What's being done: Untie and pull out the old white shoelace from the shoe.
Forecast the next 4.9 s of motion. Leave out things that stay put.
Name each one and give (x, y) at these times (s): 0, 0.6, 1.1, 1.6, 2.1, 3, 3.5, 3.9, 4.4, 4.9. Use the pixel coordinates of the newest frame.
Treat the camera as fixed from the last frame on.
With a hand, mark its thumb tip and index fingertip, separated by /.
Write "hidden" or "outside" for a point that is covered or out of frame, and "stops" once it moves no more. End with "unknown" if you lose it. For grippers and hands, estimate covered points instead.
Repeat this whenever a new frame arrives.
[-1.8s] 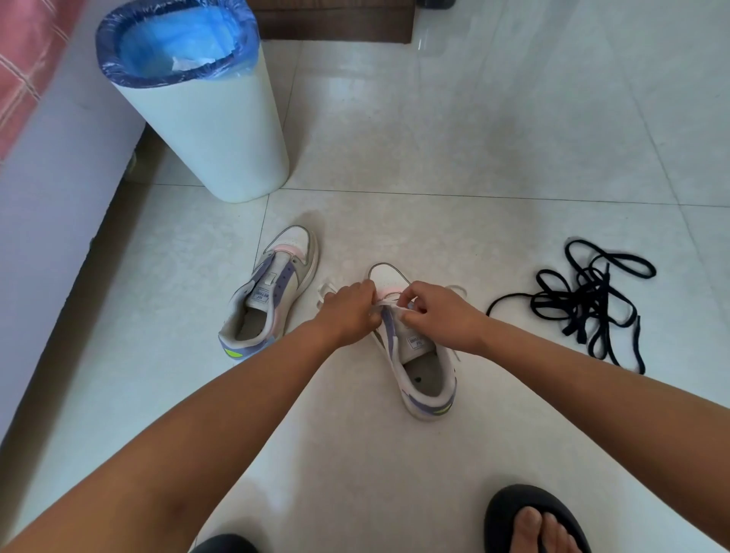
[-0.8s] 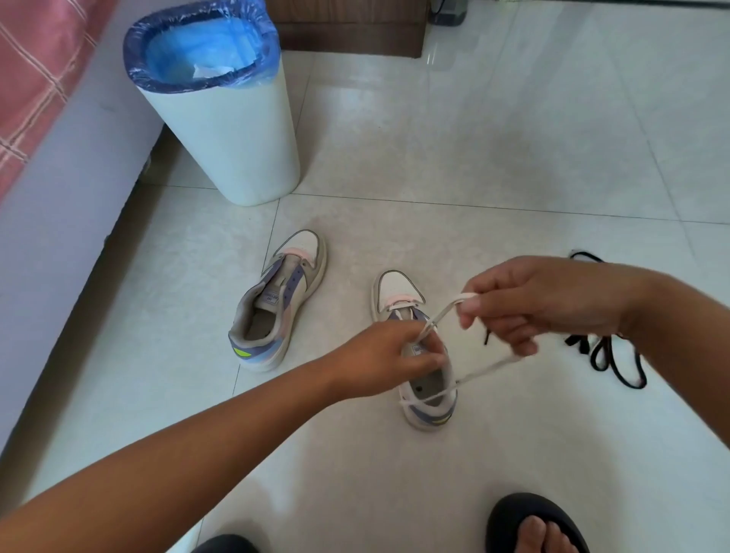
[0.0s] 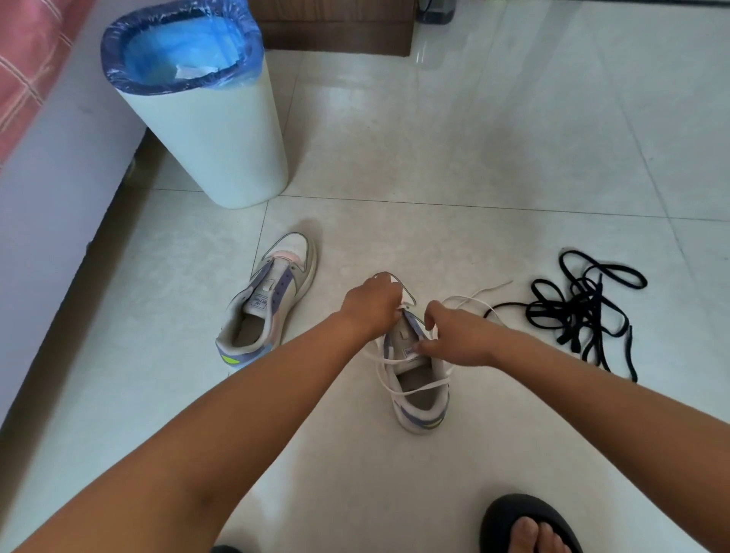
white and purple sneaker: (411, 353) (414, 344) (439, 357) (422, 347) (434, 331) (433, 338) (443, 344) (454, 338) stops
white shoelace: (416, 342) (430, 317) (330, 274) (345, 321) (332, 284) (367, 298) (339, 290) (349, 285) (357, 285) (343, 284)
left hand: (397, 302)/(395, 292) (378, 271)/(381, 261) (243, 224)/(243, 219) (379, 310)/(385, 300) (277, 218)/(282, 217) (351, 250)/(356, 250) (390, 323)/(390, 317) (296, 271)/(302, 258) (344, 296)/(338, 279) (377, 293)/(389, 282)
right hand: (412, 343)/(428, 328) (440, 335)/(432, 320) (458, 331)/(448, 326) (453, 319)/(431, 302) (470, 310)/(463, 306) (469, 323)/(452, 316) (464, 324)/(463, 318) (485, 322)/(483, 313) (482, 323)/(480, 316) (480, 330)/(480, 319)

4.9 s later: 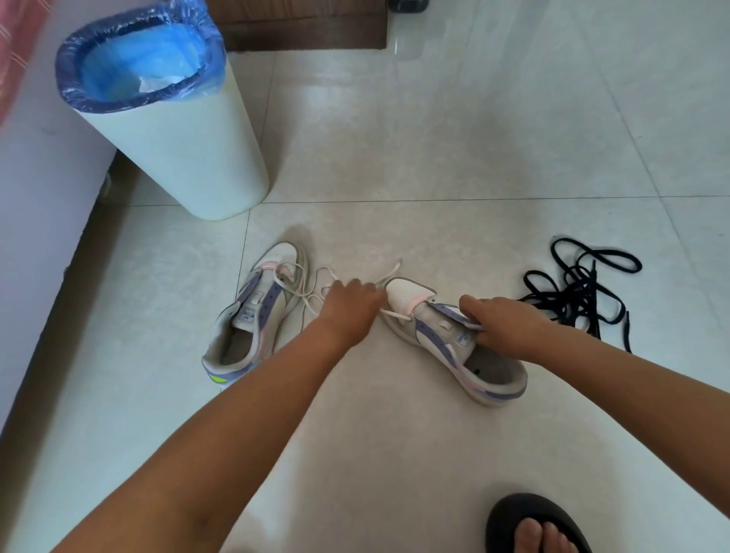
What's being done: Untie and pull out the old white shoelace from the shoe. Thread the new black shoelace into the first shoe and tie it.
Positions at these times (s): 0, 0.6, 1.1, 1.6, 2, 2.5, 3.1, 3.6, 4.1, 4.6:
white and purple sneaker: (452, 341) (452, 343) (355, 274) (355, 274) (355, 274) (355, 274) (426, 330) (388, 333) (368, 323) (361, 313)
white and purple sneaker: (257, 314) (257, 314) (257, 314) (257, 314) (257, 314) (257, 314) (257, 314) (285, 330) (288, 313) (293, 329)
white shoelace: (331, 291) (353, 317) (352, 301) (310, 161) outside (159, 134) hidden hidden hidden hidden
white trash bin with blue liner: (169, 112) (169, 112) (169, 112) (169, 112) (163, 95) (196, 136) (167, 110) stops
black shoelace: (567, 296) (567, 296) (567, 296) (567, 296) (567, 296) (567, 296) (567, 296) (567, 296) (550, 313) (546, 297)
left hand: (366, 298)/(378, 286) (326, 320)/(344, 295) (336, 290)/(341, 282) (216, 132)/(223, 159) (136, 101)/(130, 136) (183, 185)/(152, 180) (144, 93)/(153, 124) (271, 333)/(273, 301) (342, 339)/(329, 332) (382, 373)/(367, 358)
right hand: (473, 329)/(473, 318) (473, 334)/(478, 320) (320, 339)/(314, 309) (294, 94)/(288, 125) outside (115, 51)/(168, 66) (450, 330)/(434, 302) (398, 336)/(399, 300) (528, 370)/(515, 324) (505, 267)/(509, 274)

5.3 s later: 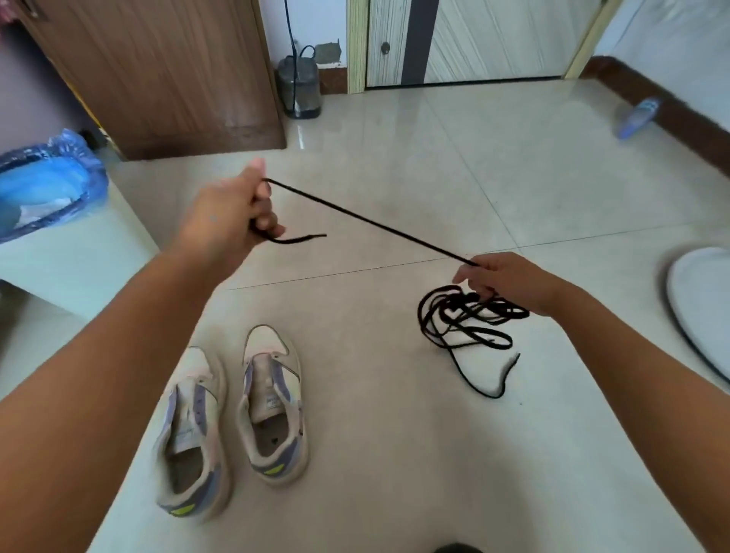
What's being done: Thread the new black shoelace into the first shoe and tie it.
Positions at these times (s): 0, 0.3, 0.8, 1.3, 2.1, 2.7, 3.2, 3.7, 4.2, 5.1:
white and purple sneaker: (271, 401) (271, 401) (271, 401) (271, 401) (272, 406) (308, 422) stops
black shoelace: (382, 228) (389, 202) (382, 269) (304, 229) (297, 416) (280, 283) (273, 275) (262, 312) (271, 316) (266, 320)
left hand: (253, 158)/(256, 194) (201, 176)/(217, 219) (286, 235)/(283, 240) (190, 225)/(203, 242) (260, 393)/(259, 404) (177, 229)/(144, 231) (331, 295)/(340, 314) (283, 306)/(302, 310) (275, 326)/(275, 307) (272, 399)/(267, 415)
right hand: (467, 268)/(463, 283) (550, 229)/(536, 229) (435, 199)/(433, 211) (445, 218)/(432, 230) (333, 382)/(338, 408) (388, 204)/(387, 212) (306, 240)/(294, 243) (297, 315)/(281, 354) (311, 330)/(299, 343) (310, 310)/(298, 317)

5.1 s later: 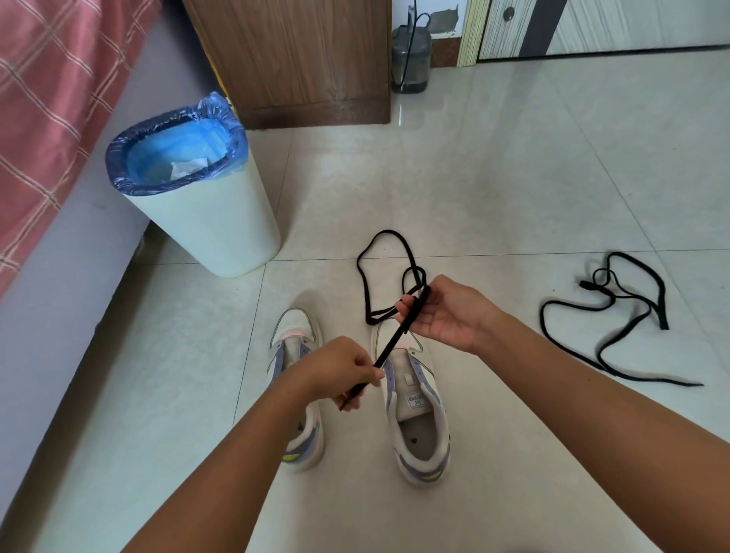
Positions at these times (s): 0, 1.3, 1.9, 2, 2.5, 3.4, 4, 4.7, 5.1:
black shoelace: (405, 291) (397, 293) (396, 252) (385, 248) (384, 252) (380, 250) stops
left hand: (379, 372)/(373, 386) (364, 332)/(367, 329) (333, 266)/(336, 266) (356, 324)/(357, 323) (376, 346)/(368, 347) (380, 354)/(379, 359) (385, 376)/(388, 365) (390, 365)/(393, 365) (391, 369)/(395, 366)
right hand: (424, 289)/(413, 294) (418, 314)/(410, 320) (453, 271)/(451, 265) (439, 319)/(437, 314) (424, 349)/(427, 337) (416, 352)/(419, 350) (428, 365)/(419, 341) (427, 387)/(417, 364) (421, 354)/(417, 360)

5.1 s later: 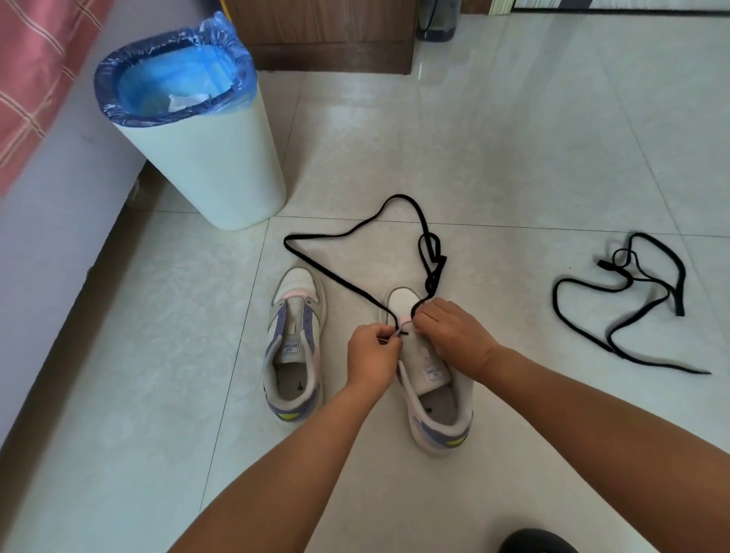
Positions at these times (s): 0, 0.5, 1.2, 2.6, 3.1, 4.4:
white and purple sneaker: (429, 374) (429, 372) (429, 378) (435, 376) (428, 362) (420, 316)
black shoelace: (390, 213) (385, 214) (385, 215) (394, 215) (396, 214) (435, 287)
left hand: (396, 336)/(400, 333) (400, 334)/(407, 333) (414, 373)/(389, 349) (405, 326)/(408, 322) (493, 420)/(445, 366) (437, 312)/(433, 319)
right hand: (429, 322)/(425, 328) (431, 325)/(422, 325) (426, 358)/(418, 340) (408, 318)/(405, 311) (406, 319)/(400, 320) (461, 409)/(451, 401)

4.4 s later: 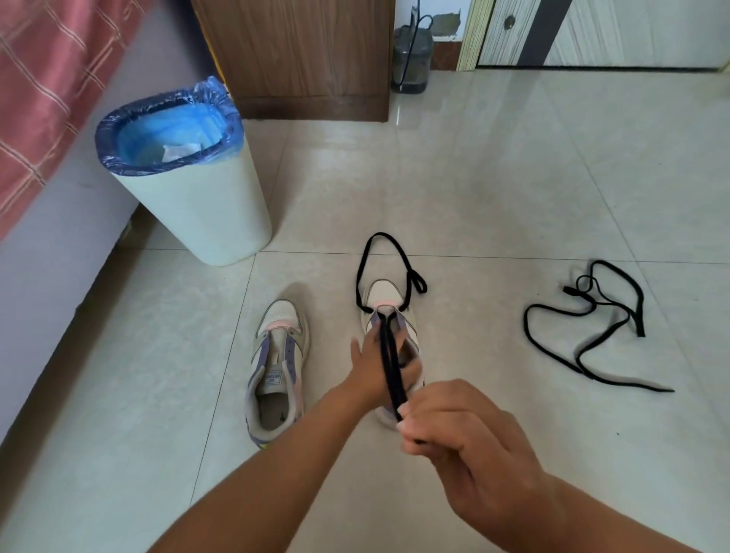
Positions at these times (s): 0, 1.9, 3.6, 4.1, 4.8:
white and purple sneaker: (391, 342) (391, 345) (396, 345) (398, 354) (401, 366)
black shoelace: (388, 314) (391, 347) (406, 358) (414, 402) (423, 444)
left hand: (407, 337)/(407, 345) (425, 351)/(374, 322) (434, 362)/(379, 333) unknown
right hand: (410, 420)/(404, 415) (384, 394)/(391, 437) (417, 411)/(416, 458) unknown

